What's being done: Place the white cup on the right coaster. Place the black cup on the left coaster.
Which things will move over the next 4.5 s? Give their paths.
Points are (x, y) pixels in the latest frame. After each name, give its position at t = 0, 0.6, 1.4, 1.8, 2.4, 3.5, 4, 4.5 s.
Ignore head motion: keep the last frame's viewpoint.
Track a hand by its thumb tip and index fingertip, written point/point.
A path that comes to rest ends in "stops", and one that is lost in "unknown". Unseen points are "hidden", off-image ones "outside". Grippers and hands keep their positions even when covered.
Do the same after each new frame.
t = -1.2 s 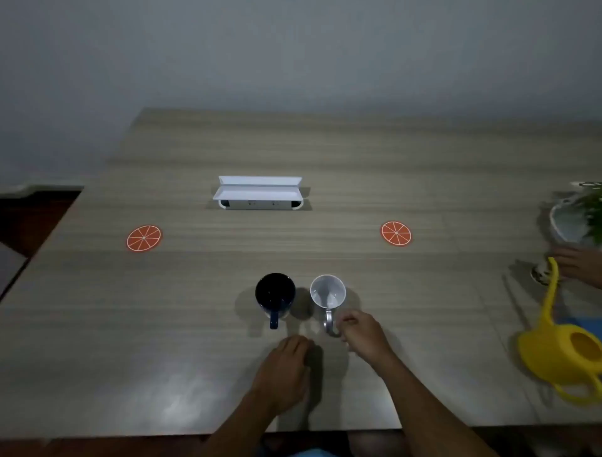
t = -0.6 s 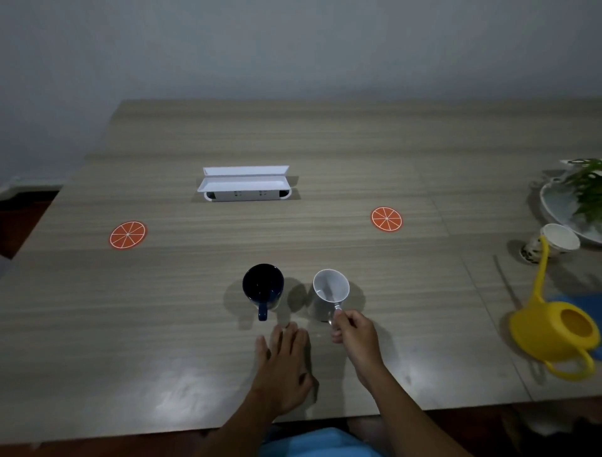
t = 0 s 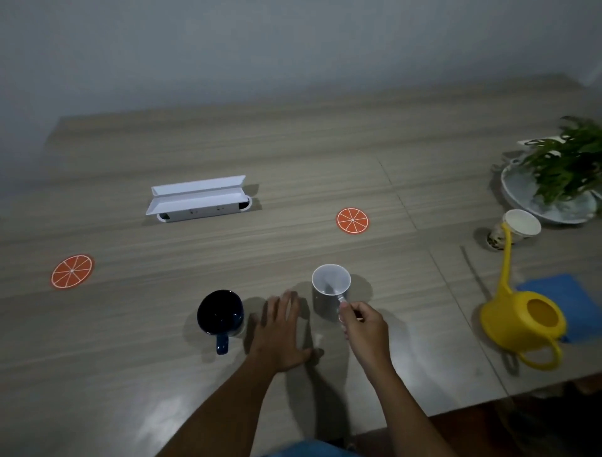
white mug: (330, 287) (350, 236) (366, 194) (361, 197) (358, 202) (354, 207) stops
left hand: (323, 350)/(296, 294) (342, 283)/(304, 252) (328, 279)/(302, 258) (328, 277)/(302, 257) (328, 276)/(303, 257) (276, 356)/(272, 328) (226, 360)/(214, 349) (211, 337)/(216, 345)
right hand: (343, 304)/(341, 321) (359, 253)/(354, 260) (375, 214)/(368, 213) (370, 216)/(364, 216) (366, 218)/(361, 220) (322, 330)/(322, 324) (262, 368)/(291, 324) (263, 365)/(287, 328)

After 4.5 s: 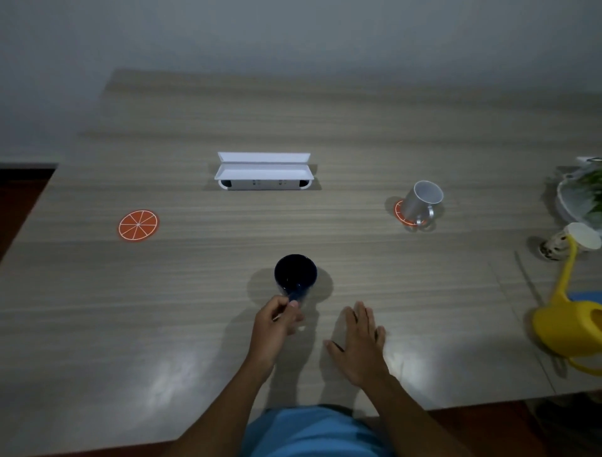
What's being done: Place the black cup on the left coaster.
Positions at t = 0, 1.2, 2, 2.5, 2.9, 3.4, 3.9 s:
black mug: (295, 276) (138, 214) (126, 206) (125, 206) (124, 206) (121, 208) (120, 209)
left hand: (293, 304)/(297, 312) (135, 233)/(135, 232) (123, 224)/(124, 224) (121, 224)/(123, 225) (116, 224)/(119, 223) (114, 228)/(117, 227) (113, 228)/(109, 229)
right hand: (327, 337)/(348, 306) (221, 333)/(243, 285) stops

